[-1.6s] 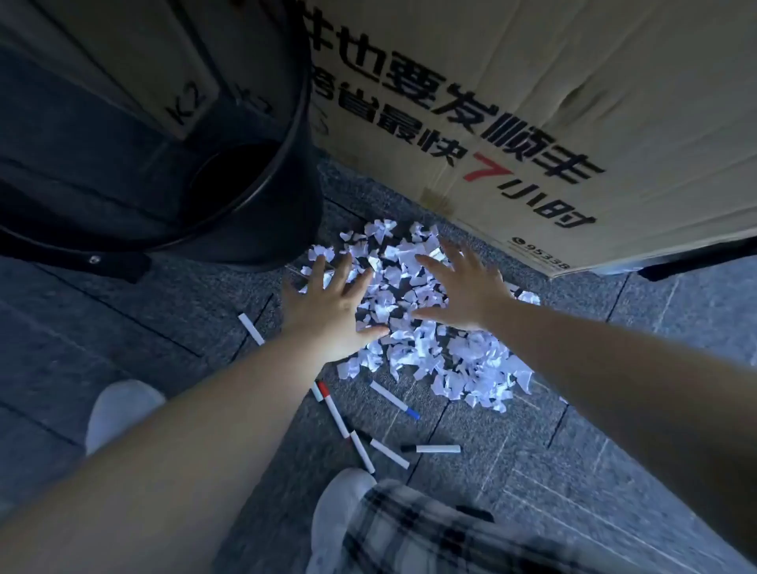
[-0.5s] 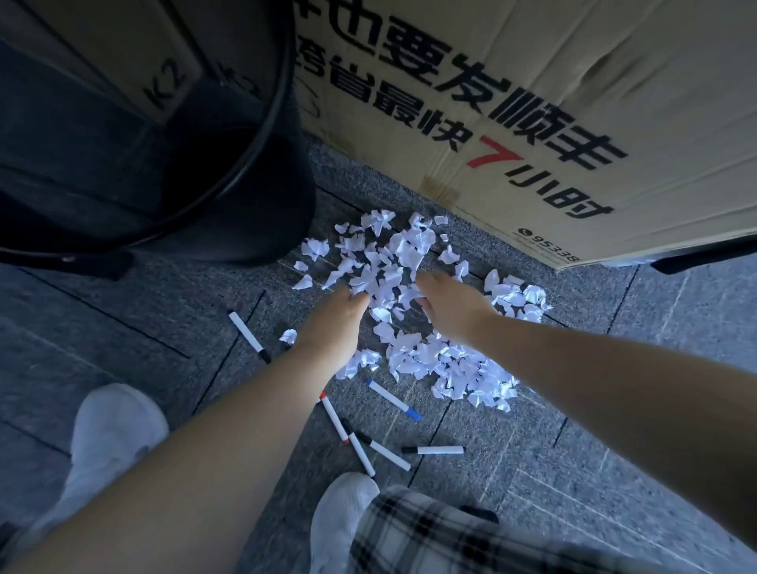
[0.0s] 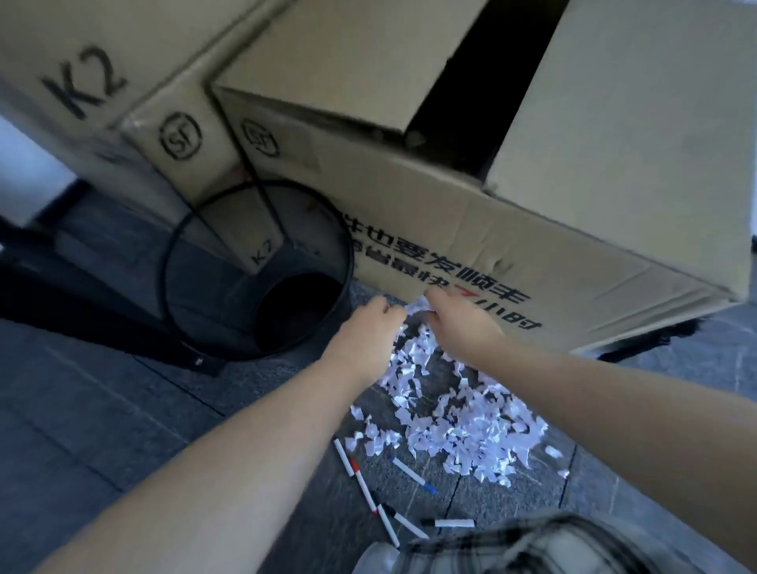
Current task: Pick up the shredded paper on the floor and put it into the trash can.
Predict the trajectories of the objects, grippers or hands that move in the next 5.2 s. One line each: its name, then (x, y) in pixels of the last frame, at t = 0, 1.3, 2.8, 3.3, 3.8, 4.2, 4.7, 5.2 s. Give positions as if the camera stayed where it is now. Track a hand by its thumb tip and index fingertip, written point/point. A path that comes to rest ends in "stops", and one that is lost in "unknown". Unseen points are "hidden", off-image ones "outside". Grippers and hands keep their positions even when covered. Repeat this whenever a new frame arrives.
white shredded paper scraps: (414, 308) (438, 421) (454, 440) (447, 435) (450, 361) (427, 277) (303, 217) (454, 418)
left hand: (378, 333)/(390, 327) (273, 276)/(259, 234) (452, 460)/(450, 400) (411, 418)/(423, 416) (396, 363)/(406, 356) (373, 257)/(367, 258) (241, 241)/(236, 234) (273, 286)/(252, 243)
right hand: (430, 309)/(431, 304) (310, 267)/(304, 218) (459, 452)/(455, 398) (470, 425)/(454, 412) (475, 371)/(470, 367) (444, 288)/(455, 281) (291, 218)/(304, 217) (276, 280)/(266, 241)

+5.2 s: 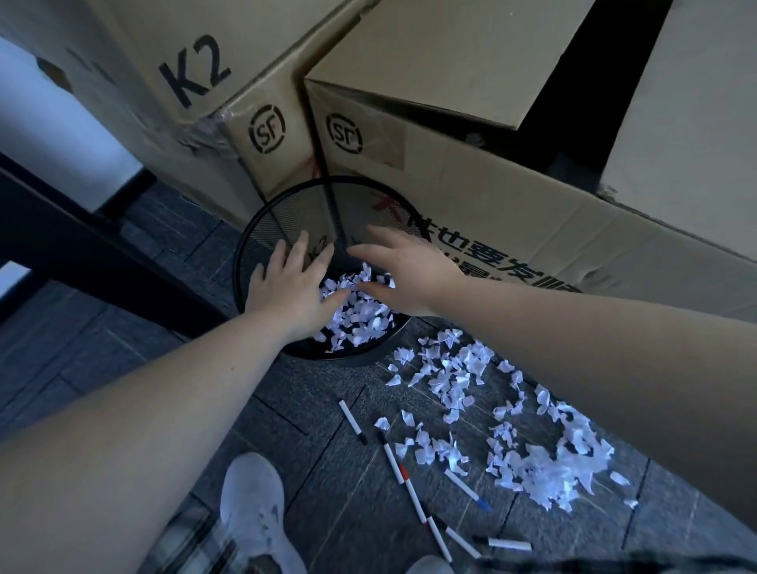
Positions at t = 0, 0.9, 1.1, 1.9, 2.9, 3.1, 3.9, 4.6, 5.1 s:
white shredded paper scraps: (515, 438) (515, 438) (515, 438) (458, 395) (459, 399) (486, 387) (431, 240) (554, 464) (554, 464)
left hand: (352, 287)/(330, 242) (518, 336)/(508, 291) (495, 356)/(486, 319) (476, 413)/(459, 357) (431, 390)/(438, 393) (432, 371)/(436, 376) (377, 235)/(364, 240) (350, 284)/(325, 233) (459, 275)/(444, 211)
right hand: (358, 282)/(348, 241) (511, 364)/(503, 316) (502, 373)/(497, 334) (464, 411)/(459, 364) (494, 402)/(485, 395) (508, 388)/(499, 375) (455, 239)/(471, 234) (358, 273)/(348, 223) (470, 300)/(463, 243)

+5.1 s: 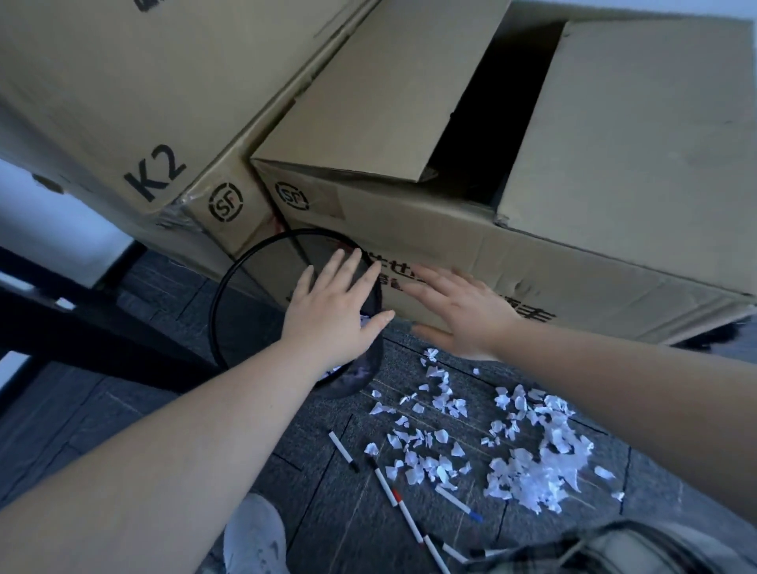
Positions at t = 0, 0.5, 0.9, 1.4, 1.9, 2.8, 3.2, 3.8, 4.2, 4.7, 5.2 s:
white shredded paper scraps: (535, 467) (535, 467) (535, 467) (535, 467) (508, 429) (488, 450) (489, 412) (467, 318) (342, 238) (298, 284) (311, 358)
left hand: (394, 306)/(377, 253) (484, 379)/(474, 335) (479, 429)/(462, 385) (493, 481)/(476, 418) (483, 395)/(458, 353) (449, 457)/(455, 450) (437, 426)/(429, 418) (429, 309)/(410, 314) (327, 245)/(311, 257) (292, 291)/(280, 300) (302, 303)/(286, 267)
right hand: (410, 325)/(400, 276) (500, 402)/(493, 372) (520, 440)/(517, 400) (508, 511)/(500, 446) (498, 453)/(499, 395) (510, 459)/(508, 455) (488, 414)/(485, 408) (461, 316)/(474, 324) (344, 232)/(359, 239) (295, 271)/(310, 279) (311, 297)/(302, 258)

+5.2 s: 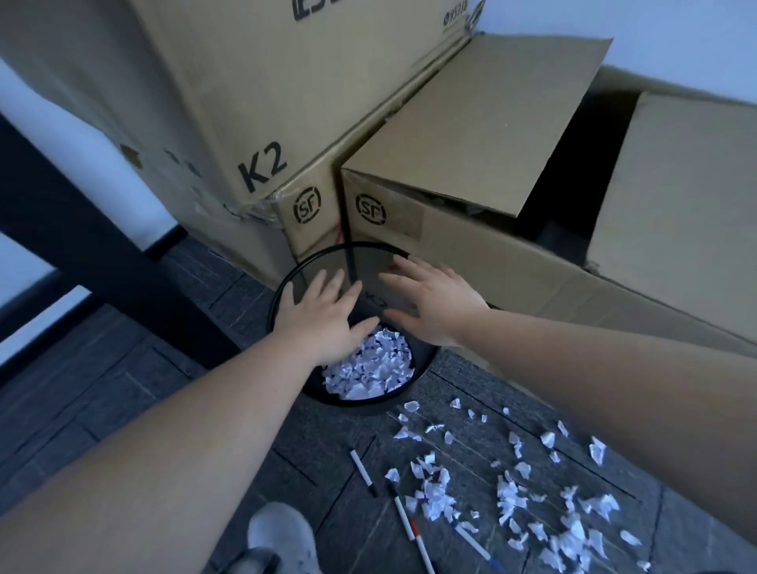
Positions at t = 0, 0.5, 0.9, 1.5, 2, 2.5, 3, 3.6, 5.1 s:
white shredded paper scraps: (369, 365) (369, 365) (369, 365) (369, 365) (369, 365) (369, 365) (575, 482) (569, 484) (528, 478)
left hand: (376, 314)/(358, 276) (464, 303)/(434, 245) (542, 380)/(518, 323) (512, 410)/(496, 375) (495, 427)/(483, 394) (524, 437)/(516, 399) (541, 506)/(530, 443) (544, 520)/(534, 449) (516, 485)/(499, 436)
right hand: (385, 309)/(378, 269) (456, 326)/(449, 273) (526, 397)/(516, 346) (536, 425)/(533, 392) (515, 449)/(514, 418) (552, 462)/(554, 428) (586, 502)/(576, 450) (565, 508)/(567, 468) (511, 491)/(502, 448)

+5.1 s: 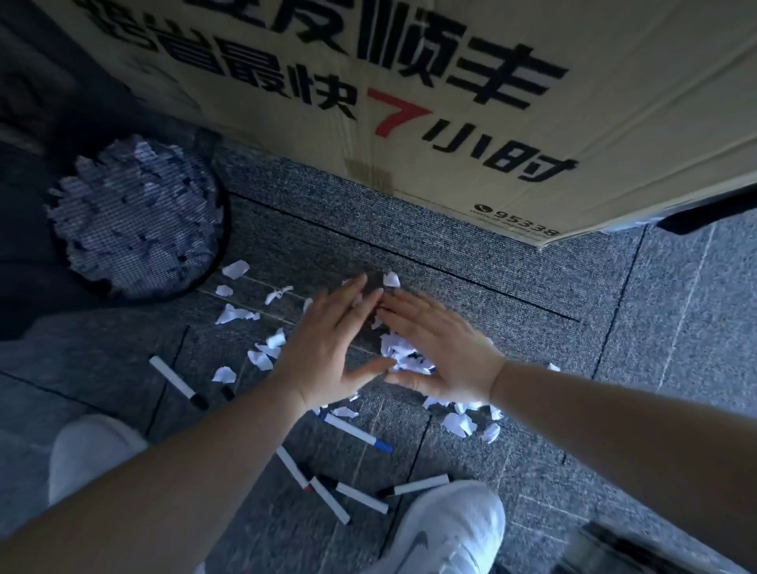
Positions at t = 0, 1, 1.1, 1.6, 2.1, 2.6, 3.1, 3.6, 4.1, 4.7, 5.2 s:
white shredded paper scraps: (402, 352) (427, 349) (422, 348) (384, 346) (380, 349) (386, 309) (363, 191) (37, 14) (375, 349) stops
white marker with blue cap: (356, 432) (356, 432) (356, 432) (335, 426) stops
left hand: (393, 357)/(374, 288) (320, 429)/(330, 330) (322, 420)/(327, 323) (379, 368)/(365, 288) (348, 345)/(344, 341) (299, 315)/(298, 312) (72, 172)/(38, 179) unknown
right hand: (385, 369)/(378, 305) (484, 458)/(437, 375) (451, 440)/(418, 361) (397, 382)/(371, 301) (391, 350)/(390, 344) (406, 312)/(381, 300) (396, 182)/(353, 161) unknown

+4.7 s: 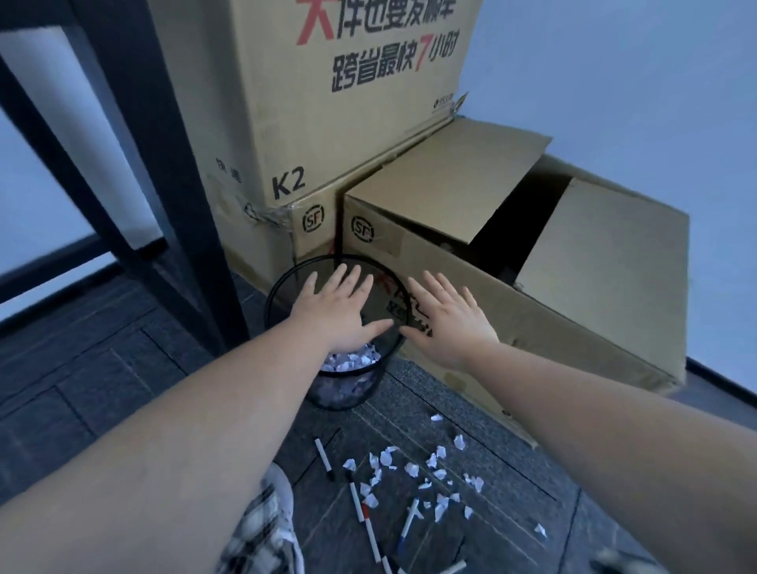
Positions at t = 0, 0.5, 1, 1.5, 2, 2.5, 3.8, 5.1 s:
white shredded paper scraps: (351, 359) (351, 359) (351, 359) (351, 359) (461, 464) (437, 464) (432, 458) (435, 452)
left hand: (393, 320)/(371, 270) (496, 397)/(486, 353) (466, 448)/(460, 414) (455, 460)/(447, 424) (463, 460)/(455, 430) (389, 523)/(387, 461) (388, 513)/(409, 453) (419, 477)/(420, 453)
right hand: (399, 323)/(409, 272) (493, 411)/(499, 372) (499, 470)/(519, 447) (497, 496)/(523, 483) (455, 479)/(472, 455) (463, 518)/(481, 475) (443, 539)/(436, 477) (419, 468)/(420, 427)

